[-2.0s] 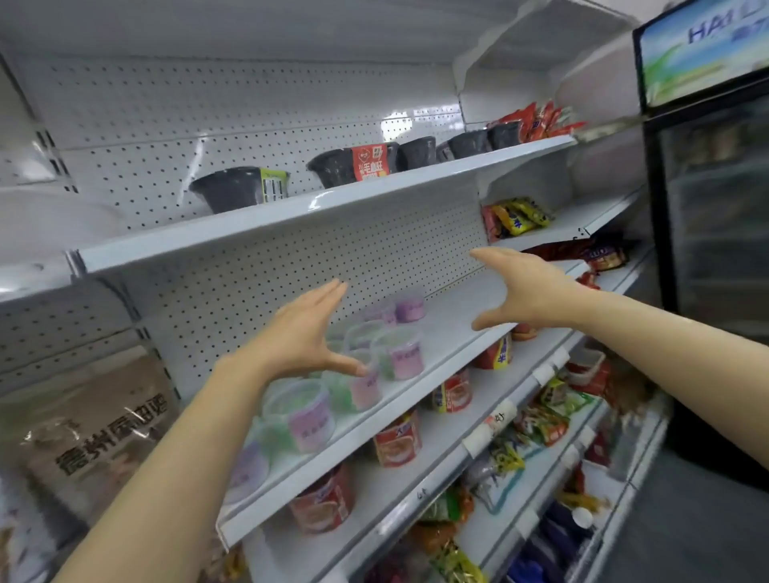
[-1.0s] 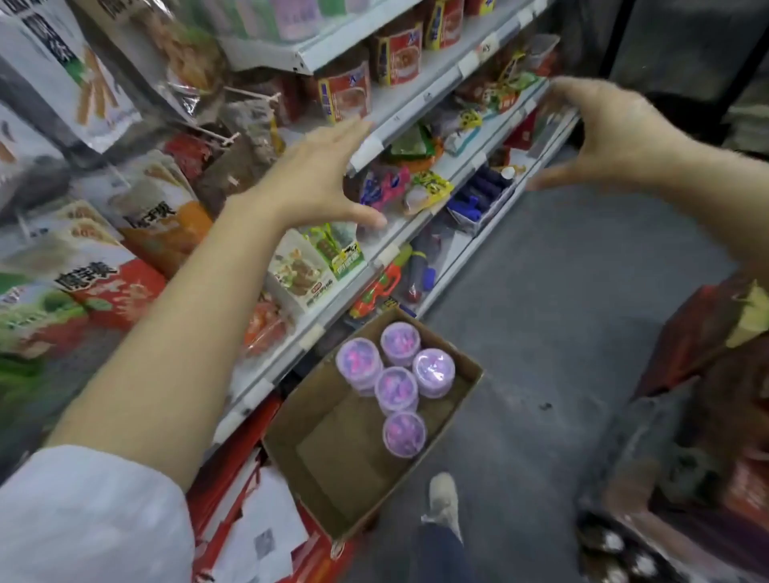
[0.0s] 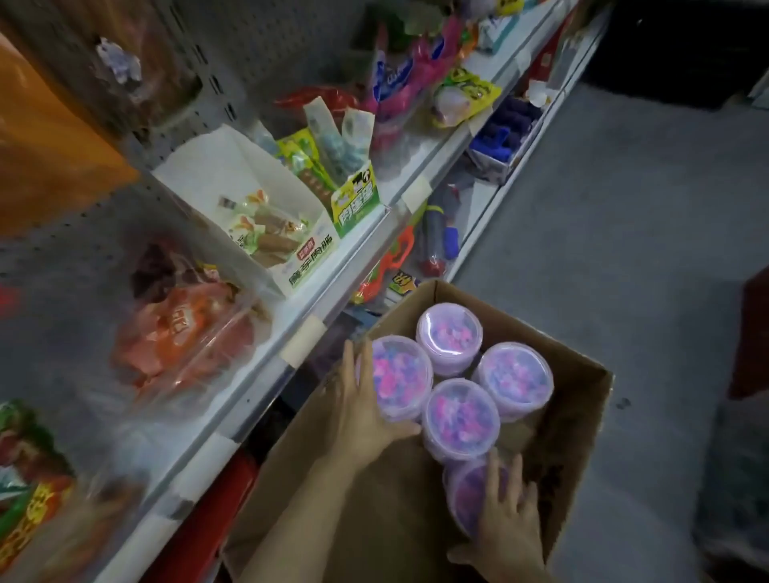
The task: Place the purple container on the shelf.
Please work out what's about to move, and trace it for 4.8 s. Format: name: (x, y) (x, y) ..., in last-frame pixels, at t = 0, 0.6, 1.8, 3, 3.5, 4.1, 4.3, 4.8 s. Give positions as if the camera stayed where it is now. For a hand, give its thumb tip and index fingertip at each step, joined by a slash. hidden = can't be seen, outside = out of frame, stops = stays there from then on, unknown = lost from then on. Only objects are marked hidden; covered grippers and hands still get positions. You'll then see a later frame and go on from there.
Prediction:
purple laundry pod tub: (395, 376) (363, 372) (336, 332) hidden hidden hidden hidden outside
purple laundry pod tub: (473, 495) (479, 501) (491, 334) hidden hidden hidden hidden outside
left hand: (426, 423)/(364, 337) (390, 415)/(332, 337) (331, 371)/(328, 303) unknown
right hand: (436, 553)/(497, 445) (451, 532)/(506, 442) (476, 284)/(524, 247) unknown

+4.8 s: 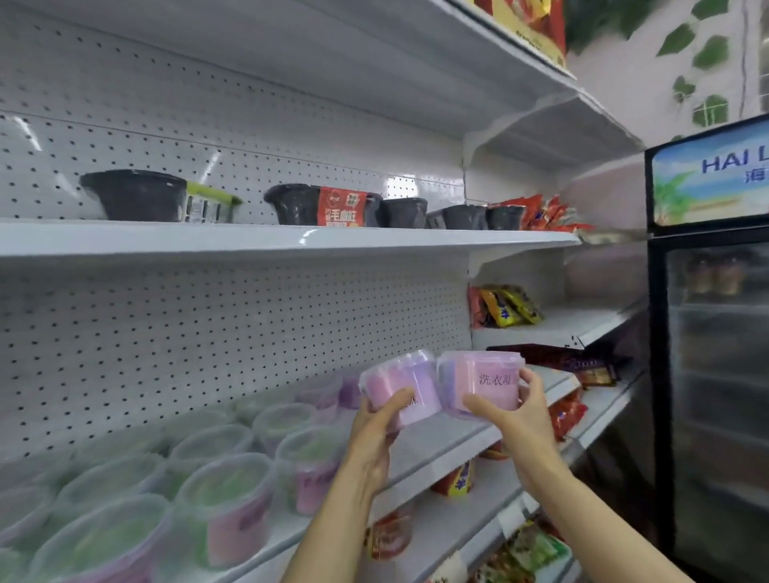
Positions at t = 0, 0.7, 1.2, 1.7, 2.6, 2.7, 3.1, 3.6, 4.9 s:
purple laundry pod tub: (401, 388) (377, 388) (351, 409) (347, 410) (342, 413) (342, 413) (346, 411) stops
purple laundry pod tub: (481, 382) (430, 375) (399, 393) (396, 393) stops
left hand: (416, 396)/(400, 386) (397, 382)/(360, 388) (363, 413)/(329, 410) (366, 420)/(319, 411) (358, 425)/(323, 417) (359, 426)/(324, 417) (361, 427)/(326, 415) (363, 425)/(321, 419) (371, 416)/(328, 345)
right hand: (464, 399)/(508, 361) (422, 390)/(435, 361) (395, 414)/(406, 387) (399, 412)/(405, 373) (393, 411)/(401, 375) (394, 410)/(400, 375) (397, 410)/(402, 375) (398, 411)/(402, 375) (407, 393)/(405, 331)

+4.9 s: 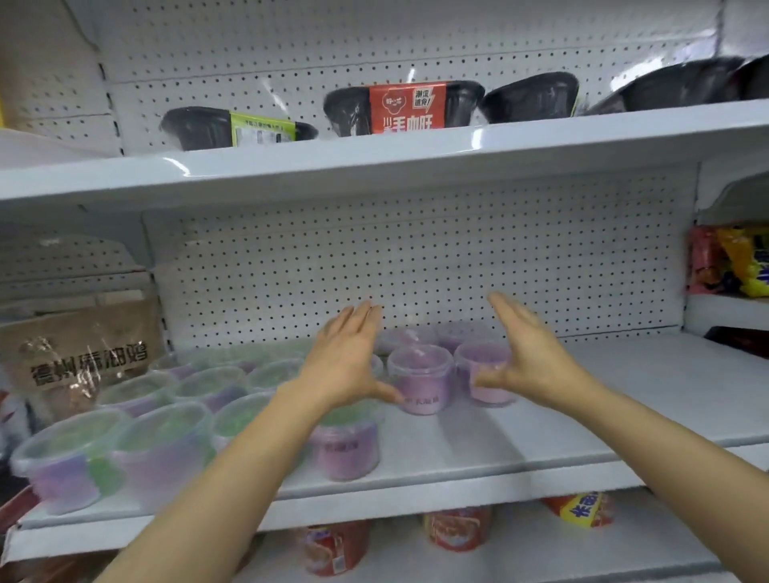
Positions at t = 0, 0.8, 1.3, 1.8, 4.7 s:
left hand: (406, 394)/(375, 298) (147, 448)/(174, 305) unknown
right hand: (467, 378)/(489, 291) (325, 468)/(392, 418) unknown

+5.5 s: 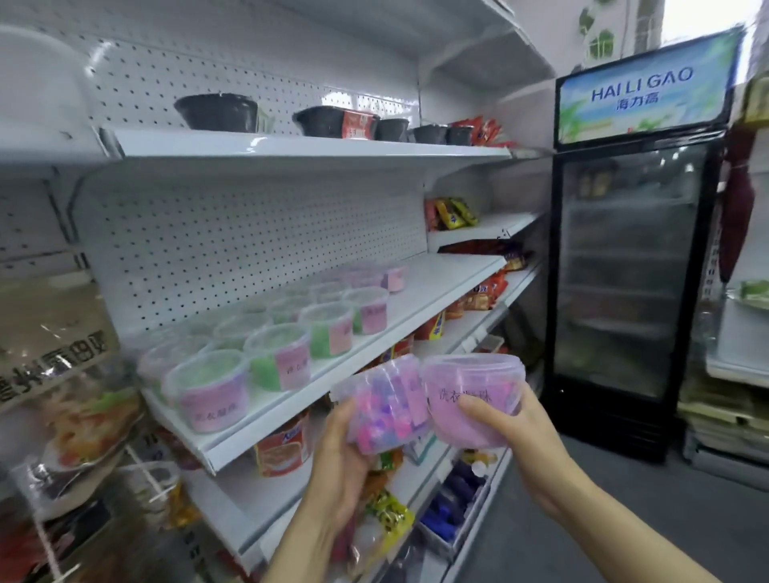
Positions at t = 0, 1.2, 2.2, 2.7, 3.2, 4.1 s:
purple laundry pod tub: (382, 404) (421, 281) (395, 291) stops
purple laundry pod tub: (473, 399) (467, 267) (432, 275) stops
left hand: (366, 393)/(379, 386) (437, 273)/(402, 281) (412, 293)/(385, 287) (422, 295)/(394, 294) (415, 298)/(388, 301) (414, 298)/(399, 306)
right hand: (462, 406)/(472, 365) (468, 270)/(456, 262) (441, 281)/(426, 267) (438, 278)/(423, 262) (442, 275)/(418, 266) (435, 282)/(425, 266)

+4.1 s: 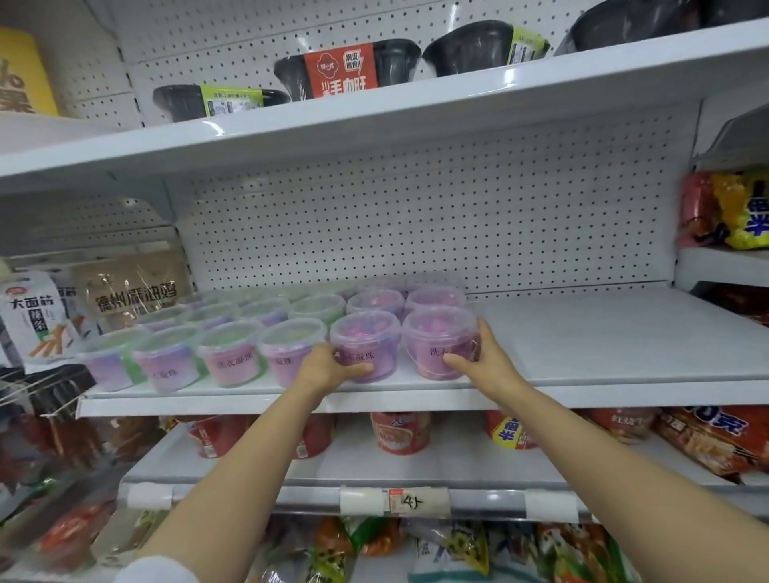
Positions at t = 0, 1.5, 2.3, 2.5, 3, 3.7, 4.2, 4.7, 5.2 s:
left hand: (375, 368)/(350, 369) (271, 356)/(301, 271) (99, 371)/(133, 279) (77, 381)/(121, 296) outside outside unknown
right hand: (444, 359)/(461, 322) (324, 352)/(378, 265) (137, 389)/(199, 297) (73, 410)/(131, 328) outside outside outside outside outside

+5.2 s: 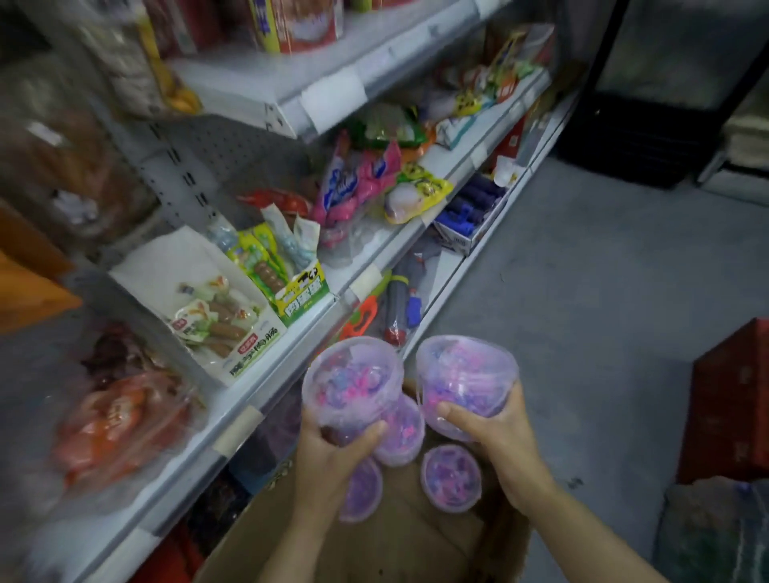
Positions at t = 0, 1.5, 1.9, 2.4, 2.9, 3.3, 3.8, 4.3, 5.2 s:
purple laundry pod tub: (352, 387) hidden outside outside outside outside outside outside outside
purple laundry pod tub: (465, 382) hidden hidden outside outside outside outside outside outside

